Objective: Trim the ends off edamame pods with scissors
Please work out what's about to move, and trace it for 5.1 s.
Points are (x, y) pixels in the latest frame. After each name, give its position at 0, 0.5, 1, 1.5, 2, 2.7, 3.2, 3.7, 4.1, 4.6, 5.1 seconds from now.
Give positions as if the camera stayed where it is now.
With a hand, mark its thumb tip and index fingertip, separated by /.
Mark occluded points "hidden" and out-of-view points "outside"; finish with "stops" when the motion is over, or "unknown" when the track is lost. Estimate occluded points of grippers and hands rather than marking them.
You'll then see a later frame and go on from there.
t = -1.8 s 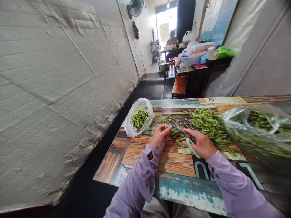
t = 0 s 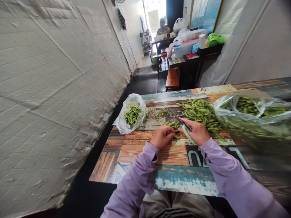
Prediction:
scissors with mint-green handles: (183, 125) (182, 124) (180, 125) (178, 130) (177, 131) (181, 126) (177, 131) (178, 130) (178, 130) (180, 127) (184, 124)
handful of green edamame pods: (172, 131) (163, 127) (159, 125) (159, 124) (159, 125) (156, 123) (152, 124) (157, 127) (159, 128) (154, 125) (155, 124)
left hand: (176, 134)/(175, 133) (172, 128)/(169, 128) (166, 124)/(167, 124) (165, 122)/(166, 122) (167, 124)/(167, 124) (162, 121)/(160, 121) (153, 119)/(151, 119) (159, 121)/(158, 120) (161, 121)/(159, 121) (154, 119)/(155, 120) (172, 131)/(172, 131)
right hand: (179, 128)/(179, 120) (179, 129)/(179, 120) (178, 131)/(178, 122) (176, 136)/(174, 124) (176, 137)/(174, 125) (177, 132)/(177, 122) (175, 137)/(173, 127) (175, 135)/(174, 125) (176, 134)/(174, 124) (177, 133)/(175, 123) (179, 128)/(179, 119)

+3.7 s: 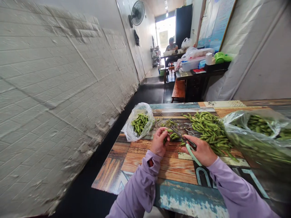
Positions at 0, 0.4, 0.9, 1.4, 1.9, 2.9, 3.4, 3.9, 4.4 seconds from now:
scissors with mint-green handles: (186, 142) (186, 142) (189, 140) (192, 137) (192, 138) (187, 144) stops
left hand: (168, 131)/(167, 130) (170, 132)/(168, 131) (163, 129)/(164, 130) (180, 143)/(179, 143) (172, 132)/(171, 133) (175, 134)/(174, 134) (175, 135)/(174, 135) (177, 135)/(174, 136) (177, 136)/(174, 139)
right hand: (183, 148)/(182, 137) (184, 147)/(182, 136) (186, 145)/(184, 135) (187, 141)/(188, 131) (187, 143)/(188, 132) (183, 149)/(182, 138) stops

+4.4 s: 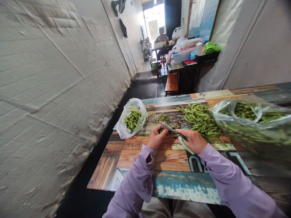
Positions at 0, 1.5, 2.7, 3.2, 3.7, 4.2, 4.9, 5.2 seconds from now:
scissors with mint-green handles: (178, 136) (177, 136) (186, 125) (191, 122) (188, 124) (182, 132) (178, 136) (178, 136)
handful of green edamame pods: (161, 130) (163, 134) (135, 113) hidden hidden hidden hidden hidden
handful of green edamame pods: hidden hidden hidden hidden (170, 129) (163, 125) (159, 129) (159, 130)
left hand: (169, 129)/(167, 132) (166, 128)/(165, 130) (144, 115)/(144, 114) (173, 129)/(175, 129) (175, 131)/(170, 129) (166, 127)/(164, 128) (166, 129)/(168, 129) (166, 129)/(166, 130)
right hand: (176, 141)/(174, 132) (176, 142)/(174, 131) (183, 129)/(184, 121) (188, 123)/(187, 117) (184, 127)/(183, 119) (179, 136)/(178, 125) (176, 142)/(174, 130) (176, 142)/(174, 131)

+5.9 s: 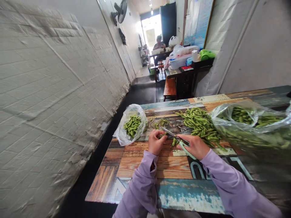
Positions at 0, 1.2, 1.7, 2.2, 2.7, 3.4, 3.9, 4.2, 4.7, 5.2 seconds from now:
scissors with mint-green handles: (180, 140) (179, 141) (179, 142) (178, 141) (185, 135) (183, 136) (179, 140) stops
right hand: (179, 146)/(176, 137) (177, 148)/(175, 135) (177, 148)/(175, 136) (177, 147)/(174, 137) (181, 137)/(181, 128) (179, 141)/(179, 130) (178, 148)/(175, 134) (177, 148)/(174, 136) (177, 148)/(175, 138) (179, 146)/(176, 137)

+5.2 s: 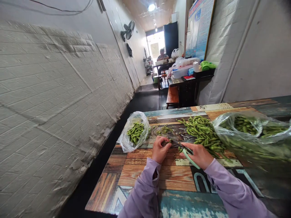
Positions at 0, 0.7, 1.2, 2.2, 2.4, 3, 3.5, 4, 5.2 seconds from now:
scissors with mint-green handles: (183, 148) (182, 147) (181, 148) (188, 141) (187, 142) (186, 143) (182, 145) (185, 145) (182, 148)
handful of green edamame pods: (165, 143) (163, 143) (167, 145) (159, 142) (162, 140) (165, 139) (173, 146) (175, 148) (164, 142)
left hand: (170, 144)/(169, 143) (166, 139)/(165, 137) (170, 140)/(169, 140) (161, 135)/(161, 138) (166, 139)/(168, 140) (168, 139)/(168, 141) (178, 148)/(178, 145) (180, 149)/(181, 149) (172, 142)/(172, 142)
right hand: (181, 153)/(178, 145) (181, 154)/(178, 142) (180, 156)/(177, 142) (184, 146)/(184, 136) (183, 147)/(183, 137) (182, 147)/(182, 138) (181, 152)/(179, 141) (182, 149)/(180, 139) (180, 156)/(178, 143)

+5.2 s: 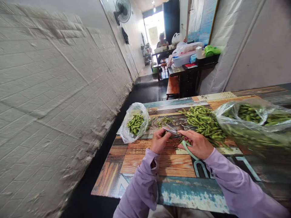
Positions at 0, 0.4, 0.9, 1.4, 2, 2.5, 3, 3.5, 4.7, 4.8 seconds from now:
scissors with mint-green handles: (182, 138) (182, 138) (183, 136) (183, 137) (182, 137) (181, 138) (193, 127) (192, 127) (182, 139) (182, 140)
handful of green edamame pods: (164, 133) (165, 133) (162, 131) (164, 132) (164, 133) (162, 132) (175, 135) hidden (162, 134) (162, 134)
left hand: (172, 133)/(173, 132) (172, 133)/(173, 133) (164, 128)/(161, 128) (167, 130)/(164, 129) (166, 129)/(163, 129) (163, 127)/(161, 126) (181, 136)/(181, 135) (184, 138)/(186, 136) (168, 134)/(170, 137) (169, 134)/(170, 137)
right hand: (180, 146)/(178, 133) (180, 144)/(178, 134) (180, 143)/(179, 131) (179, 145)/(179, 132) (179, 144)/(179, 133) (180, 145)/(177, 134) (189, 130)/(189, 121) (188, 130)/(187, 122) (180, 147)/(177, 134) (180, 147)/(177, 135)

